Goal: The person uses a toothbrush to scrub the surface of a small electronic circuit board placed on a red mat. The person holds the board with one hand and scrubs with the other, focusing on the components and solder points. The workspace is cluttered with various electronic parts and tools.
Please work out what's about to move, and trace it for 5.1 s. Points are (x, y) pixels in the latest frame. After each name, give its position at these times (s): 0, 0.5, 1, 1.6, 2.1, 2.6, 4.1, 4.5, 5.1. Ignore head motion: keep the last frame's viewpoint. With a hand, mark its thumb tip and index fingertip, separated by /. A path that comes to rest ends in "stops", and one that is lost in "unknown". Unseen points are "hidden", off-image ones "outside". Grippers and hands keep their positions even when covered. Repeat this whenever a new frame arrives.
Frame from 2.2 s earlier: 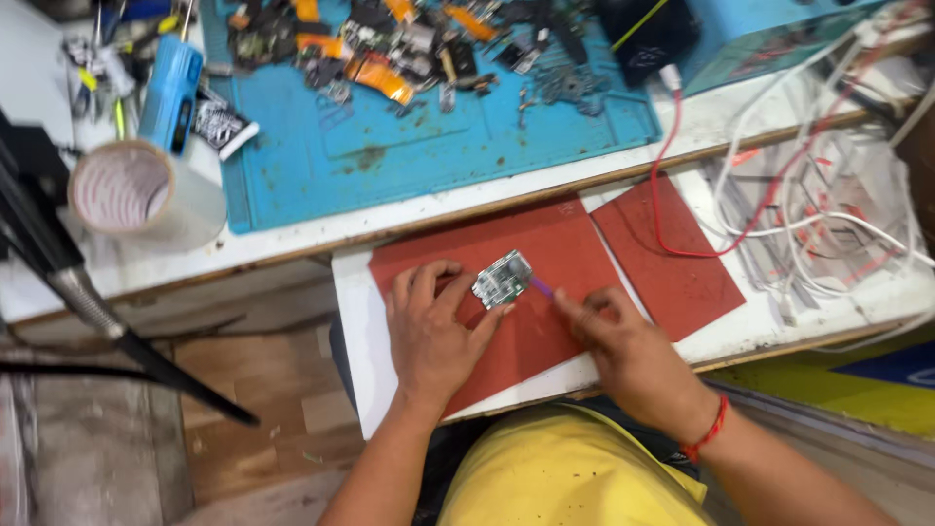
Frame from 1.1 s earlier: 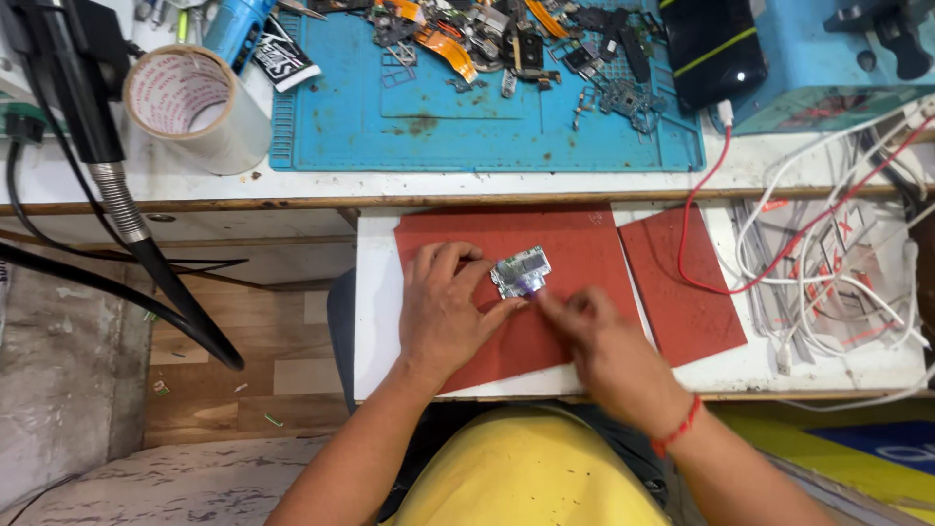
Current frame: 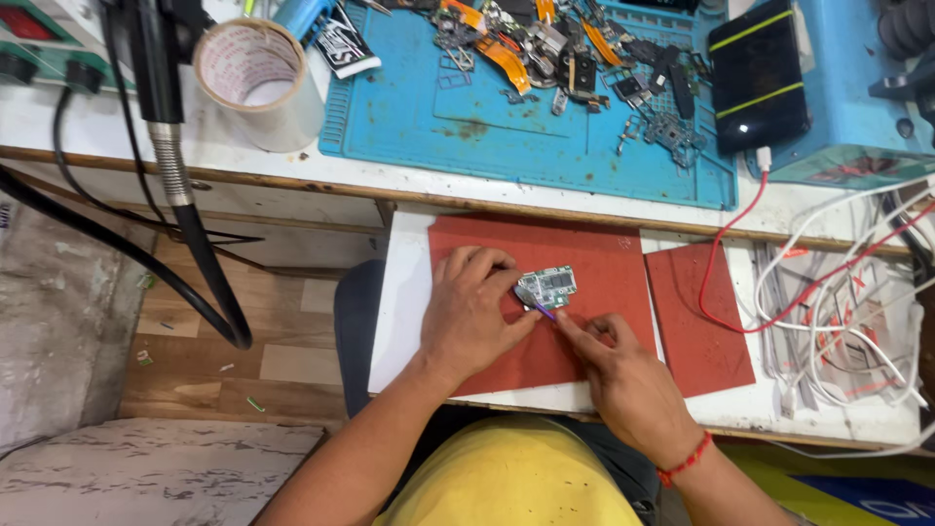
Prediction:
purple and teal toothbrush: (564, 323) (586, 311) (586, 302) (591, 326) (623, 297) (584, 301) hidden hidden (583, 295)
small circuit board: (546, 288) (547, 288) (541, 293) (548, 288) (545, 286) (542, 288) (512, 310) (523, 279) (542, 295)
left hand: (535, 317)/(520, 275) (538, 317)/(520, 275) (537, 320)/(515, 284) (534, 317)/(518, 281) (542, 324)/(526, 283) (539, 323)/(514, 284) (496, 335)/(482, 302) (490, 288)/(489, 280) (534, 338)/(507, 302)
right hand: (591, 360)/(560, 314) (612, 353)/(583, 301) (600, 335)/(585, 290) (608, 366)/(593, 315) (640, 338)/(625, 282) (611, 343)/(584, 287) (585, 338)/(553, 296) (585, 318)/(552, 278) (596, 357)/(574, 301)

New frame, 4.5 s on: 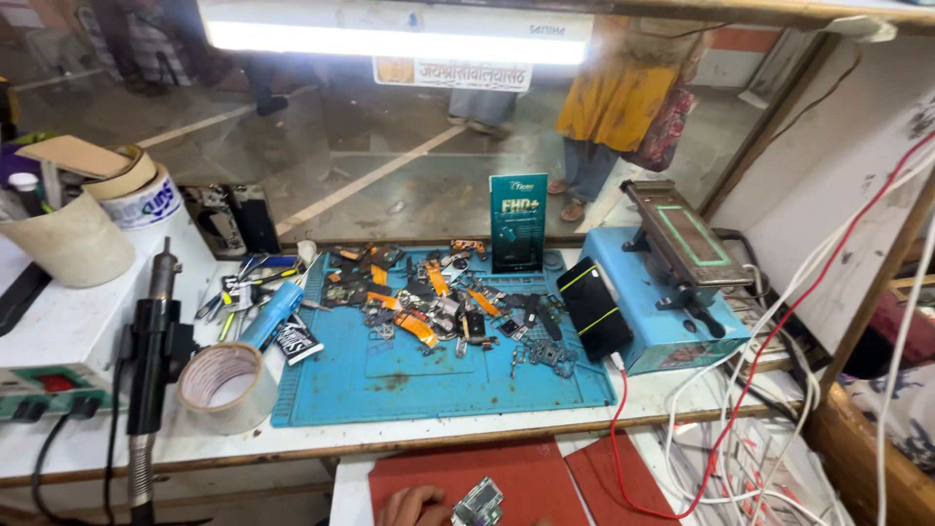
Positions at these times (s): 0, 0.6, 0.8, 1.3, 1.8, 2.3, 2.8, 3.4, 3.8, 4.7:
purple and teal toothbrush: hidden (514, 506) outside (514, 503) (503, 506) outside (493, 520) outside outside (506, 509)
left hand: (448, 521)/(446, 513) outside outside/(448, 511) outside/(446, 503) outside/(445, 500) outside/(444, 492) outside/(436, 482) outside/(431, 471) outside/(437, 499) outside/(441, 504)
right hand: outside/(501, 497) outside/(508, 515) outside/(501, 510) outside/(500, 495) outside/(495, 509) outside/(491, 511) outside/(485, 512) outside/(479, 522) outside/(494, 518) outside/(497, 501)

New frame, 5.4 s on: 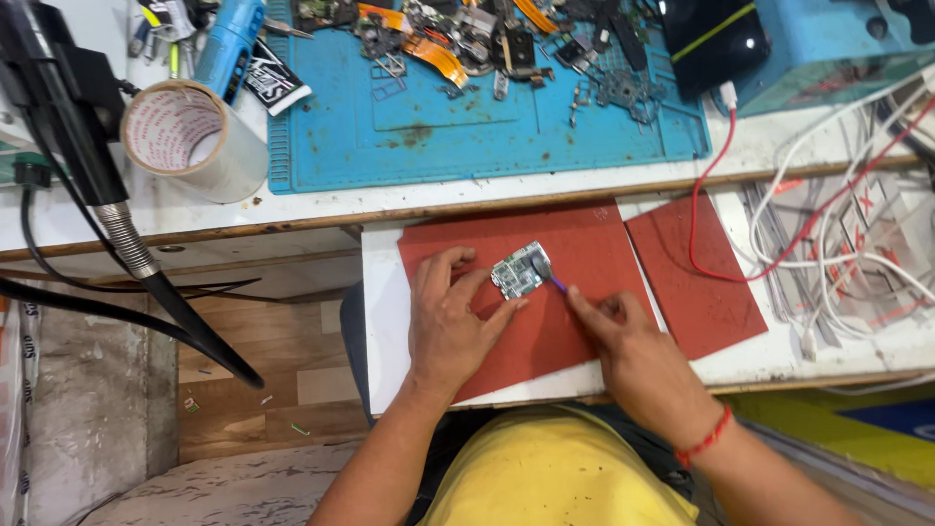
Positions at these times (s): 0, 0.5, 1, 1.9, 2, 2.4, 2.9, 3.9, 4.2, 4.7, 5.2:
purple and teal toothbrush: (574, 300) (565, 296) (568, 291) (565, 300) (567, 277) (556, 304) (567, 291) (639, 267) (655, 251) (687, 289) (680, 269)
black hot air gun with hose: (67, 126) (67, 126) (67, 126) (67, 126) (67, 126) (67, 126) (67, 126) (67, 126) (47, 113) (453, 325) (488, 370)
left hand: (522, 305)/(493, 271) (520, 305)/(489, 269) (523, 304)/(494, 270) (519, 299)/(489, 265) (520, 309)/(490, 275) (519, 305)/(492, 269) (520, 302)/(492, 269) (321, 267)/(267, 244) (110, 172)/(61, 173) (429, 354)/(385, 301) (502, 434)/(473, 360)
right hand: (604, 337)/(571, 286) (585, 325)/(562, 281) (587, 322)/(557, 276) (591, 331)/(561, 279) (591, 321)/(561, 270) (594, 327)/(553, 277) (597, 333)/(560, 283) (647, 292)/(655, 262) (645, 303)/(667, 267) (572, 360)/(630, 269) (503, 388)/(518, 327)

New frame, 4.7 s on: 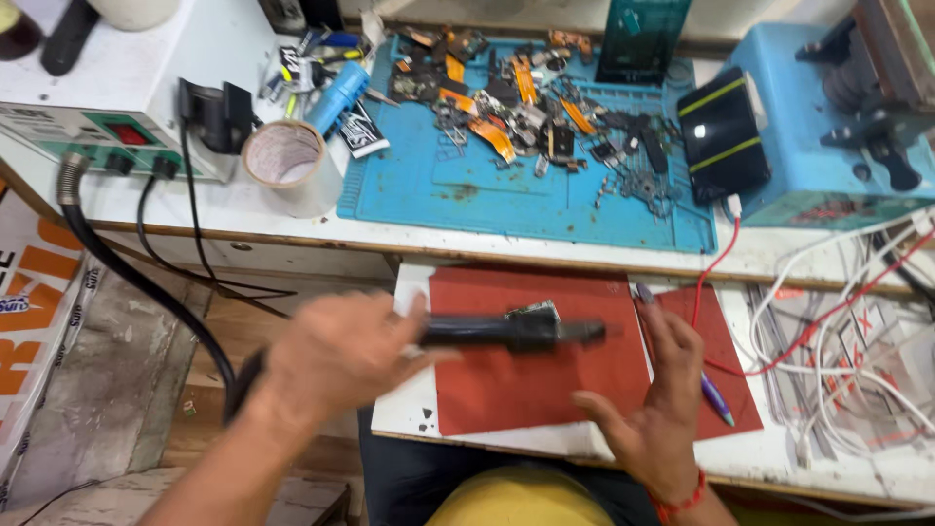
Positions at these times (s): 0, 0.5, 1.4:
purple and teal toothbrush: (687, 358) (683, 339) (683, 339)
black hot air gun with hose: (475, 330) (487, 381) (429, 328)
left hand: (446, 358)/(420, 302) (496, 440)/(482, 374) (478, 308)/(482, 298)
right hand: (570, 390)/(634, 315) (502, 411)/(527, 356) (562, 329)/(551, 286)

